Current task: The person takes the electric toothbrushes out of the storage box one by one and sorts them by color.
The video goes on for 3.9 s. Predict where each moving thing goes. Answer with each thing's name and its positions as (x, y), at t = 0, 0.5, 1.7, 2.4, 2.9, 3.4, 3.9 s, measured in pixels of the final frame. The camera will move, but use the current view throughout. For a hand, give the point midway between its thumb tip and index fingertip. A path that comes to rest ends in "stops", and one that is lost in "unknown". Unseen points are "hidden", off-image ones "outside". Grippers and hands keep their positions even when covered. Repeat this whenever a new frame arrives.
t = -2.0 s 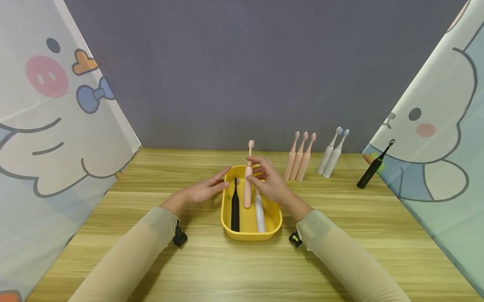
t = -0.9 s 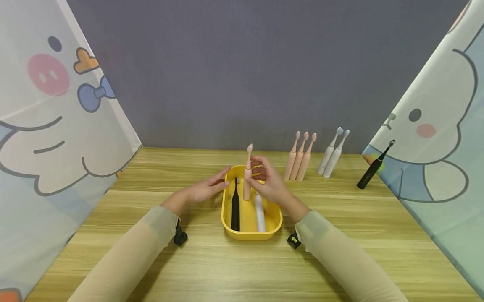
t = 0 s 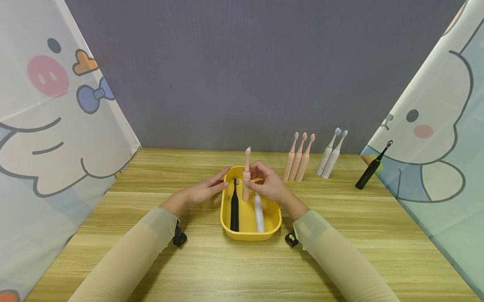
pink electric toothbrush: (247, 176) (247, 176) (264, 161) (294, 160) (314, 165) stops
right hand: (244, 180) (243, 180) (264, 163) (295, 163) (315, 168) (321, 166) (318, 164)

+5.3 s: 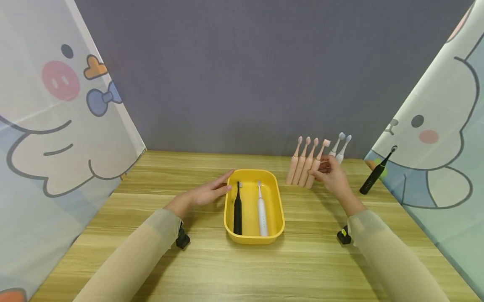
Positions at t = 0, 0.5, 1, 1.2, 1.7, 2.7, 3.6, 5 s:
right hand: (318, 167) (318, 167) (320, 167) (323, 169) (322, 175) (268, 184) (256, 197) (256, 203)

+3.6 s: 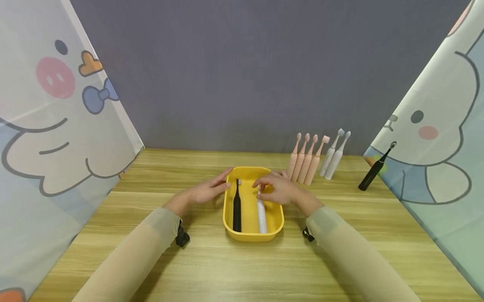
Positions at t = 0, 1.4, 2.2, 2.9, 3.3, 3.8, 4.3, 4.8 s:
white electric toothbrush: (261, 208) (261, 207) (261, 205) (259, 191) (258, 184) (258, 179) stops
right hand: (255, 195) (256, 200) (255, 194) (254, 179) (254, 173) (255, 170) (256, 172) (260, 174)

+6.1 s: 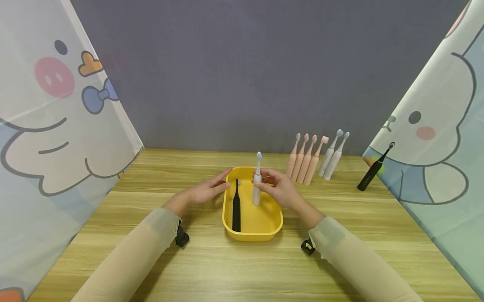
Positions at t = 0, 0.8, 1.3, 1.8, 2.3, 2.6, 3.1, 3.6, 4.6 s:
white electric toothbrush: (257, 180) (257, 181) (263, 175) (282, 170) (310, 173) (324, 174) (335, 171) (346, 165) (342, 162)
right hand: (254, 180) (254, 180) (261, 173) (281, 170) (313, 173) (328, 172) (339, 167) (351, 161) (350, 157)

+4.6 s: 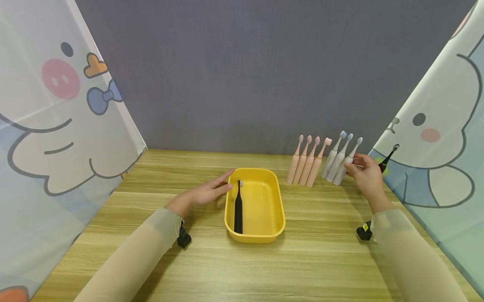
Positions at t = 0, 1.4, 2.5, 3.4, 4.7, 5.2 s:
right hand: (353, 159) (352, 159) (363, 161) (331, 173) (267, 181) (251, 178)

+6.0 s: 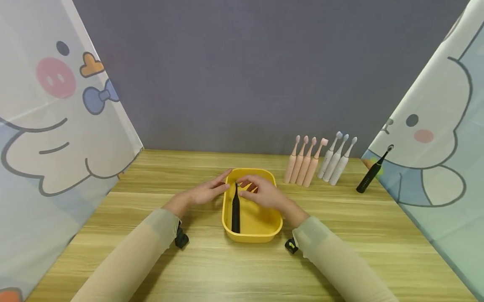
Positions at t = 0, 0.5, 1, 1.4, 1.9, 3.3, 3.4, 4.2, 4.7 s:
black electric toothbrush: (236, 209) (236, 209) (238, 208) (240, 209) (242, 209) (247, 185) stops
right hand: (237, 190) (232, 202) (231, 209) (233, 207) (235, 207) (242, 181) stops

